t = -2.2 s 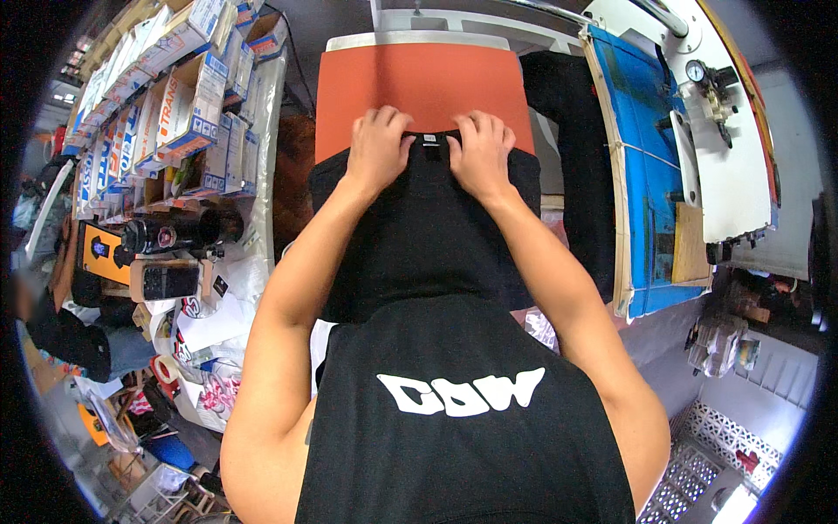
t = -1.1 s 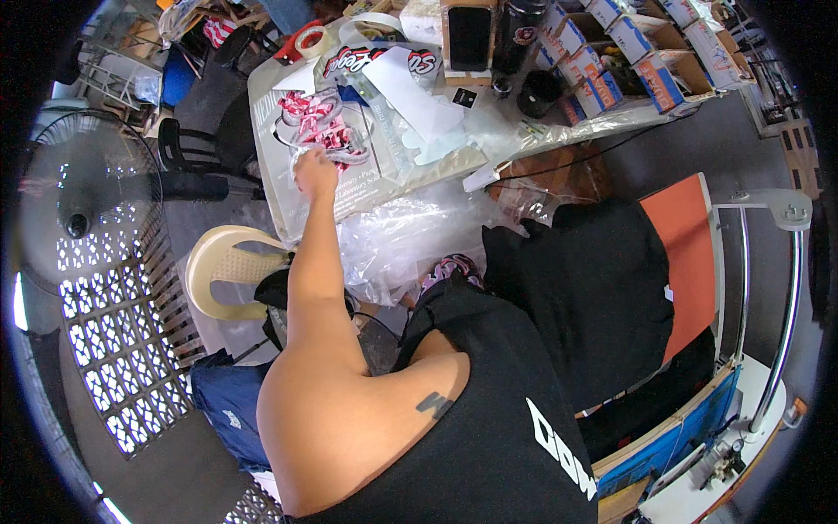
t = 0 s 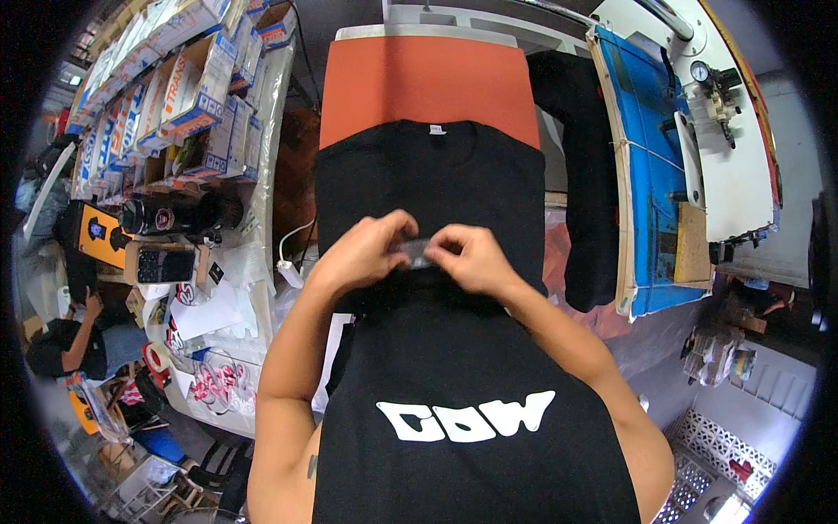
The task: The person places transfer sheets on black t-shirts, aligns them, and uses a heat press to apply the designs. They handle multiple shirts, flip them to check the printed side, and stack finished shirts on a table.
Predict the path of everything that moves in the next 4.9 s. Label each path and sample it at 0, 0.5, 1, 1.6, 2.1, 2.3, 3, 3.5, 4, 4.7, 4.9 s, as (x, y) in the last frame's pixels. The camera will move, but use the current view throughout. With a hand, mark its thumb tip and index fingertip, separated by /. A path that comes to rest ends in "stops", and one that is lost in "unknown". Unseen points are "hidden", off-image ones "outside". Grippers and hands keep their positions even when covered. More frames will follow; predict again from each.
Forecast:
small neck label transfer: (416, 253) (437, 153) (438, 153) (439, 152) (438, 153) (438, 153) (440, 150) (440, 150) (440, 150) hidden hidden
blue and white heat press head: (674, 164) (674, 164) (674, 164) (674, 164) (674, 164) (674, 164) (674, 164) (683, 166) (632, 171) (491, 148) (478, 135)
left hand: (405, 255)/(409, 226) (392, 161)/(419, 139) (403, 184)/(429, 161) (405, 184)/(430, 160) (404, 184)/(429, 161) (406, 183)/(429, 162) (366, 148)/(374, 137) (294, 279)/(296, 274) (371, 330)/(373, 329) (377, 336)/(379, 334) (397, 343)/(398, 336)
right hand: (430, 250)/(432, 245) (450, 157)/(460, 148) (446, 188)/(454, 162) (447, 188)/(456, 162) (447, 188)/(455, 162) (447, 189)/(456, 163) (626, 170)/(630, 170) (702, 227)/(715, 237) (643, 239)/(701, 236) (508, 251)/(593, 200) (634, 260)/(642, 254)

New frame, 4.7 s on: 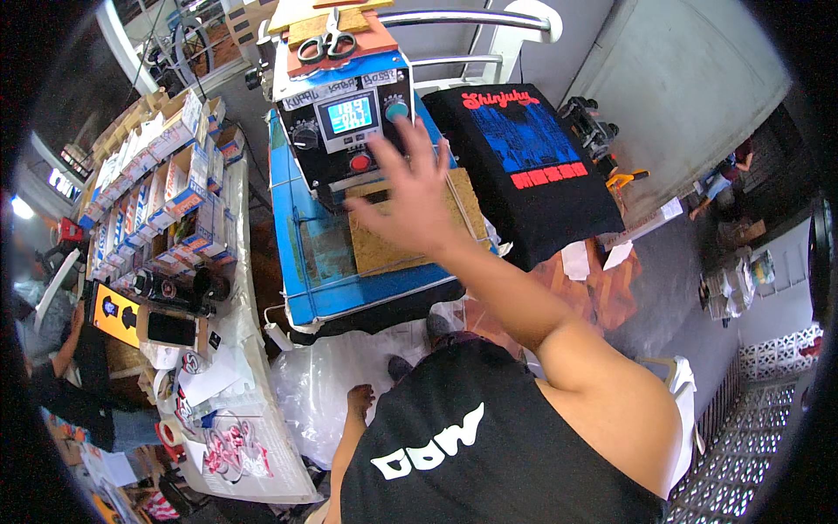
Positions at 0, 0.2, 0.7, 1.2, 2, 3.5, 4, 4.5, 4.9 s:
black t-shirt with red and blue prints: (526, 164) (526, 164) (565, 159) (615, 180) (648, 392) (627, 391) (613, 309) (582, 303) (561, 314)
left hand: (369, 385)/(372, 383) (388, 384)/(388, 379) (488, 265)/(490, 260) (531, 315)/(523, 306) (521, 370)/(523, 357) (533, 432)/(529, 430) (528, 371)/(520, 373) (496, 339)/(486, 340) (475, 338)/(468, 338)
right hand: (373, 205)/(390, 141) (531, 201)/(536, 193) (615, 211)/(609, 211) (646, 224)/(629, 214) (711, 372)/(703, 377) (631, 363)/(630, 362) (597, 262)/(593, 259) (576, 250)/(571, 247) (563, 257)/(558, 254)

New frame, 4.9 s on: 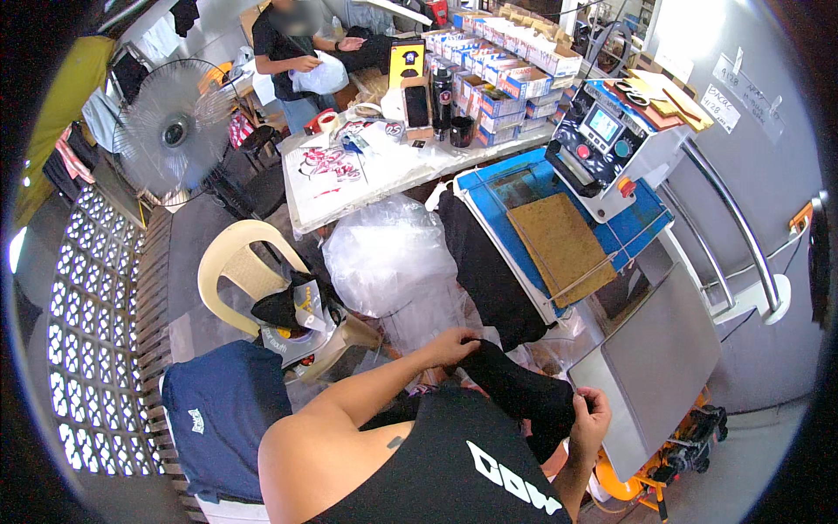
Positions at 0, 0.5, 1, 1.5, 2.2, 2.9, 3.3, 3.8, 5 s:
black t-shirt with red and blue prints: (524, 390) (525, 375) (517, 375) (502, 379) (528, 373) (586, 404) (651, 386) (696, 334) (730, 326)
left hand: (478, 344)/(475, 342) (481, 334)/(477, 332) (473, 334)/(469, 333) (464, 340)/(459, 335) (452, 326)/(459, 320) (463, 333)/(482, 333) (542, 297)/(557, 287) (722, 176)/(719, 166) (680, 294)/(686, 280)
right hand: (578, 396)/(579, 392) (563, 388)/(568, 373) (565, 398)/(569, 377) (549, 402)/(554, 377) (629, 463)/(637, 448) (664, 494)/(667, 486) (692, 503)/(690, 497) unknown

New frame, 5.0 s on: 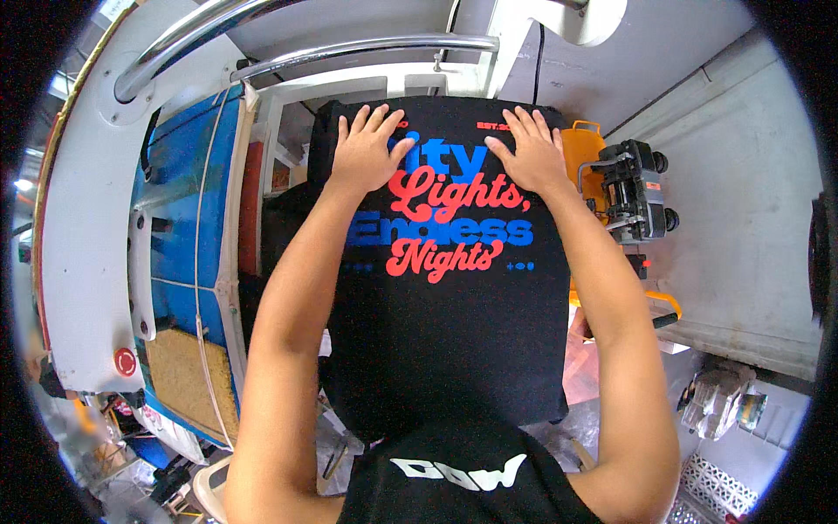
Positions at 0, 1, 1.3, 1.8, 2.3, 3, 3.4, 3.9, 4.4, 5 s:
blue and white heat press head: (144, 249) (144, 249) (144, 249) (144, 249) (144, 249) (175, 237) (213, 252) (293, 260) (465, 227) (474, 235)
black t-shirt with red and blue prints: (445, 255) (454, 288) (449, 285) (442, 280) (322, 277) stops
left hand: (400, 139)/(391, 110) (330, 346)/(337, 341) (340, 314)/(330, 297) (338, 184)/(336, 181) (376, 377)/(366, 357) (327, 445)/(330, 442) (319, 419)/(323, 422) (290, 372)/(295, 371) (202, 349)/(206, 346) (199, 229)/(202, 219)
right hand: (491, 142)/(509, 112) (585, 331)/(578, 328) (557, 339)/(543, 341) (591, 349)/(590, 347) (216, 419)/(208, 417) (156, 364)/(135, 331) (196, 389)/(172, 355) (281, 401)/(379, 432) (632, 338)/(665, 313) (639, 324)/(674, 319)

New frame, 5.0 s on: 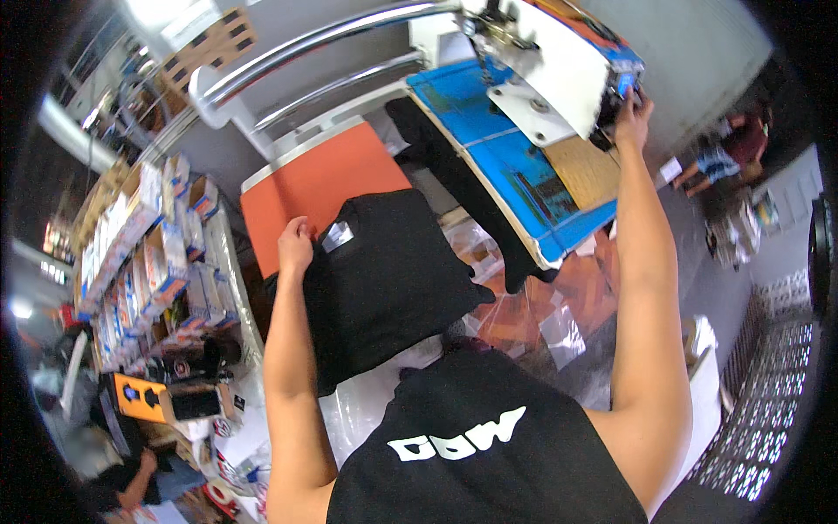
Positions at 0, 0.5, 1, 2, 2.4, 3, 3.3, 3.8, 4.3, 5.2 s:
plain black t-shirt: (386, 282) (386, 282) (377, 290) (377, 327) (350, 290) (366, 259) stops
small neck label transfer: (337, 237) (337, 237) (337, 237) hidden hidden (310, 155) (305, 146) (304, 148) (303, 147) hidden
small orange square pad: hidden (374, 175) (535, 177) stops
left hand: (308, 225)/(306, 219) (341, 173)/(343, 167) (284, 248)/(286, 245) (239, 371)/(229, 363) (157, 331)/(151, 324) (228, 199)/(229, 200) (236, 193)/(229, 195) (246, 188)/(235, 195) (237, 191)/(234, 197) (302, 331)/(287, 322)
right hand: (624, 89)/(637, 91) (622, 88)/(638, 92) (628, 123)/(635, 124) (526, 230)/(517, 224) (549, 146)/(532, 134) (388, 108)/(391, 107) (372, 109)/(379, 104) (365, 121)/(379, 115) (370, 113)/(375, 113) (448, 256)/(456, 243)

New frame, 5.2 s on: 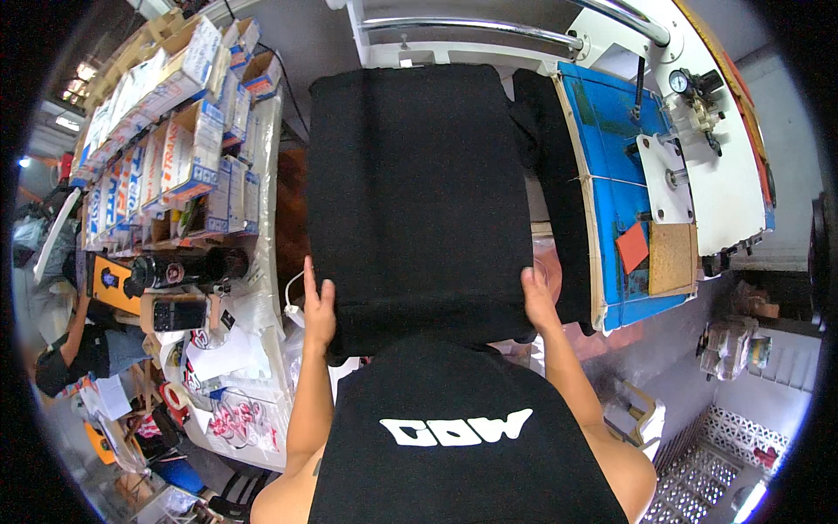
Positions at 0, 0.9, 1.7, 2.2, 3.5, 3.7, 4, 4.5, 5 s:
plain black t-shirt: (419, 210) (418, 219) (429, 235) (426, 216) (417, 196) stops
left hand: (332, 279)/(317, 259) (297, 302)/(303, 306) (287, 305)/(293, 298) (342, 301)/(352, 296) (268, 141)/(285, 138) (280, 140)/(295, 138) (286, 142)/(293, 140) (302, 147)/(289, 155) (402, 94)/(404, 82)
right hand: (519, 267)/(525, 252) (556, 279)/(544, 275) (558, 277)/(548, 278) (521, 276)/(512, 276) (541, 123)/(529, 120) (536, 121)/(532, 131) (533, 122)/(535, 139) (519, 138)/(529, 152) (418, 94)/(419, 82)

